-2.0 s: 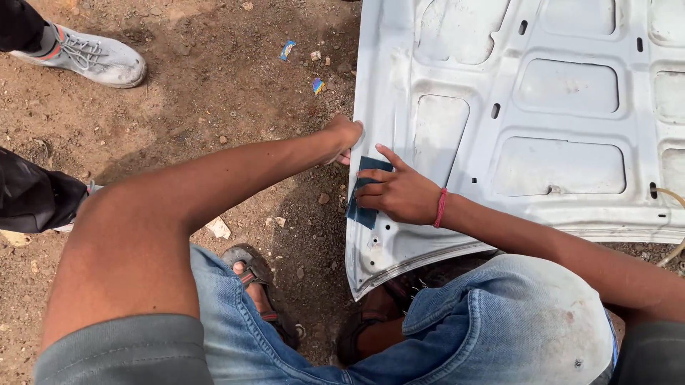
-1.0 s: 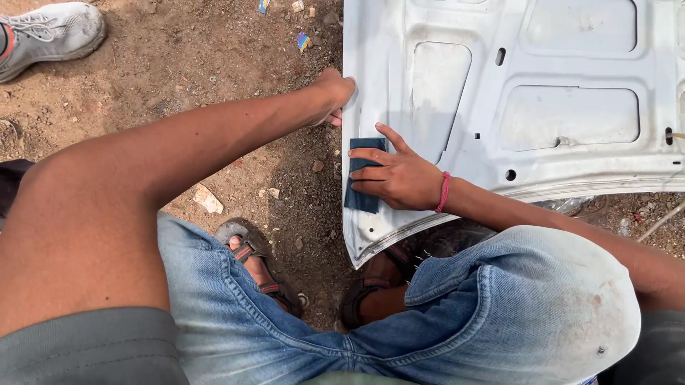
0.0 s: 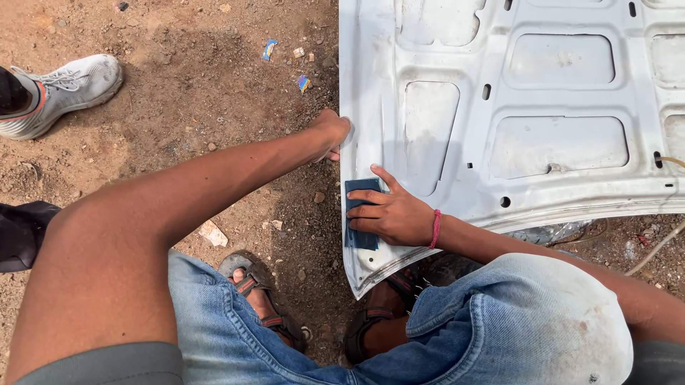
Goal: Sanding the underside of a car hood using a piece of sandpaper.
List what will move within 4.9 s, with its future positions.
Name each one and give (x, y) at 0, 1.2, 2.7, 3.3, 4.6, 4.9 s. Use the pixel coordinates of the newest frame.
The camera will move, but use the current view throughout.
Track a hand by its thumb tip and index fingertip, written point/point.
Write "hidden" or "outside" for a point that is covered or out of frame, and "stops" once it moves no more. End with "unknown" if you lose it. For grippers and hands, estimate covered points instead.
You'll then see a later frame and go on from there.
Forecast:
dark blue sandpaper sheet: (362, 214) (363, 209) (390, 229) (374, 229) (374, 134) (351, 162)
left hand: (347, 116)/(343, 130) (345, 119)/(343, 132) (354, 117)/(355, 141) (365, 119)/(347, 136) (359, 66)/(342, 84) (346, 72)/(335, 85)
right hand: (370, 226)/(355, 225) (375, 218)/(353, 215) (406, 231)/(378, 231) (396, 226)/(366, 224) (384, 166)/(352, 160) (378, 168)/(344, 167)

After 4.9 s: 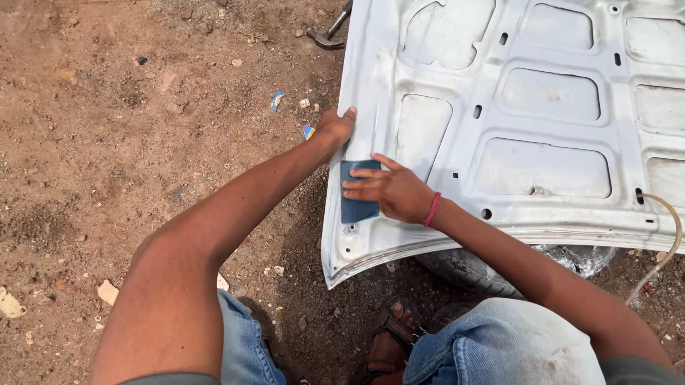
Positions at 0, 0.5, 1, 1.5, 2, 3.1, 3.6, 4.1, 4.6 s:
dark blue sandpaper sheet: (360, 191) (374, 174) (396, 200) (407, 189) (399, 161) (402, 167) (402, 192) (442, 222) (510, 282)
left hand: (355, 109)/(344, 120) (345, 137)/(347, 153) (344, 140)/(342, 149) (343, 145)/(342, 155) stops
right hand: (385, 197)/(353, 196) (388, 205)/(358, 194) (407, 223)/(384, 210) (417, 207)/(407, 191) (369, 196)/(393, 159) (376, 196)/(394, 166) (379, 218)/(395, 185) (460, 236)/(450, 218) (545, 377)/(552, 373)

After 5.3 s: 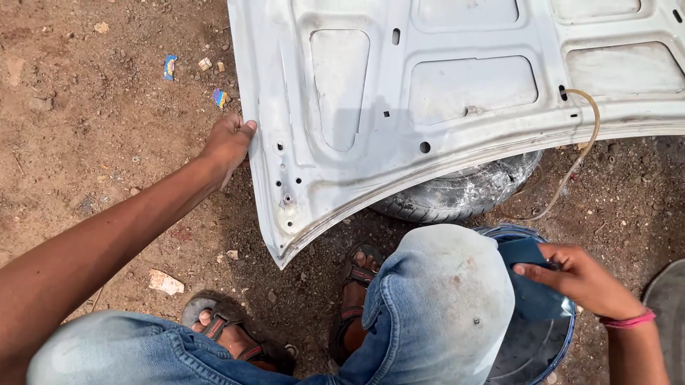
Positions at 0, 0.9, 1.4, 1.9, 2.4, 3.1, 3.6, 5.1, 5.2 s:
dark blue sandpaper sheet: (535, 278) (379, 126) (370, 132) (382, 99) (372, 145) (373, 129) (375, 56) (360, 49) (361, 39)
left hand: (253, 123)/(257, 134) (255, 118)/(260, 128) (255, 117)/(258, 130) (256, 120)/(262, 131) (254, 116)/(261, 123) (272, 82)/(239, 93) (287, 93)/(234, 95) (290, 86)/(237, 89) (290, 87)/(235, 87)
right hand: (516, 266)/(509, 261) (399, 148)/(368, 133) (385, 143)/(361, 139) (396, 129)/(369, 117) (396, 154)/(363, 146) (351, 188)/(356, 132) (358, 119)/(360, 72) (335, 68)/(357, 31) (323, 63)/(353, 25)

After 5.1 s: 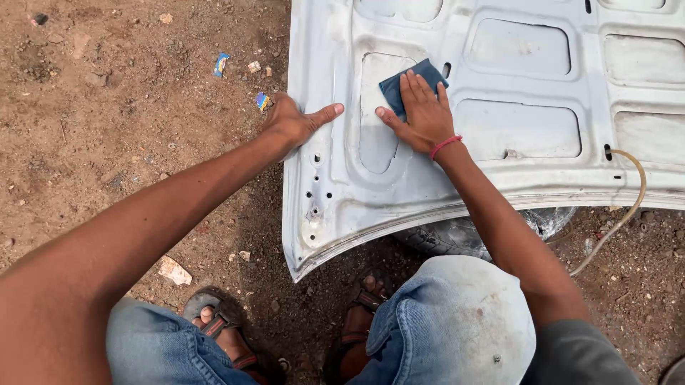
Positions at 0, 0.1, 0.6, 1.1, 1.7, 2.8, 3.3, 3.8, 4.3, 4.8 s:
dark blue sandpaper sheet: (413, 88) (415, 79) (381, 60) (364, 159) stops
left hand: (343, 113)/(290, 106) (343, 114)/(288, 105) (342, 113)/(284, 100) (315, 97)/(294, 113) (316, 92)/(293, 105) (314, 97)/(291, 106) (333, 107)/(303, 71) (374, 149)/(380, 120) (337, 94)/(327, 82) (337, 124)/(330, 104)
right hand: (387, 102)/(412, 71) (376, 96)/(408, 65) (345, 88)/(368, 53) (341, 217)/(348, 153) (336, 215)/(350, 148) (335, 214)/(349, 147) (337, 213)/(351, 145) (338, 212)/(354, 160) (336, 212)/(353, 146) (336, 210)/(350, 146)

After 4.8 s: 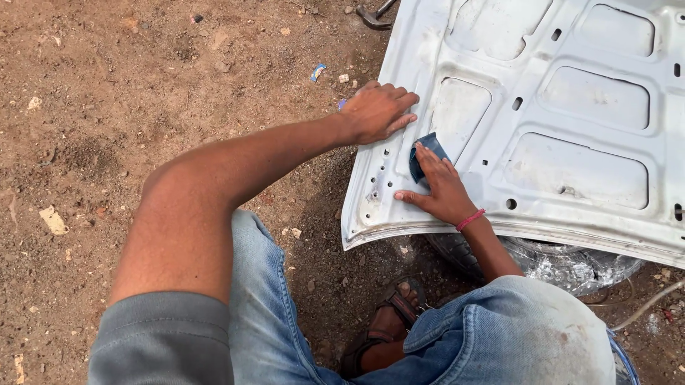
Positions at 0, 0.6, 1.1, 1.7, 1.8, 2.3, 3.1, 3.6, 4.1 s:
dark blue sandpaper sheet: (428, 157) (429, 166) (391, 195) (399, 128) (390, 142) (375, 143) (399, 82) (392, 113) (389, 123)
left hand: (414, 118)/(410, 103) (424, 162)/(426, 144) (384, 125)/(379, 110) (378, 102)/(377, 128) (381, 98)/(377, 128) (383, 95)/(384, 131) (386, 130)/(384, 150) (398, 167)/(392, 161) (395, 167)/(387, 164)
right hand: (396, 197)/(419, 145) (403, 196)/(414, 162) (400, 237)/(382, 208) (385, 167)/(384, 129) (375, 182)/(375, 136) (364, 176)/(371, 134) (388, 122)/(390, 91) (391, 126)/(385, 101) (390, 141)/(384, 117)

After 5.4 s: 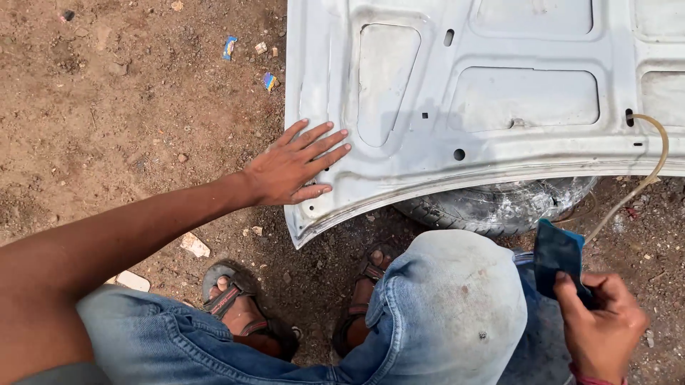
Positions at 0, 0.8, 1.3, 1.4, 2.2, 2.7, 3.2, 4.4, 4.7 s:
dark blue sandpaper sheet: (560, 262) hidden hidden hidden (334, 176) (380, 182) (358, 184) (324, 166) (386, 182)
left hand: (327, 184)/(346, 145) (355, 228)/(383, 189) (352, 151)/(355, 97) (346, 141)/(320, 80) (313, 101)/(304, 118) (314, 105)/(303, 125) (314, 108)/(301, 126) (313, 112)/(305, 129) (314, 112)/(309, 131)
right hand: (546, 271)/(555, 270) (505, 284)/(508, 268) (524, 303)/(521, 289) (539, 288)/(533, 275) (367, 195)/(354, 170) (397, 191)/(385, 165) (372, 202)/(351, 168) (314, 232)/(320, 159) (371, 227)/(388, 170)

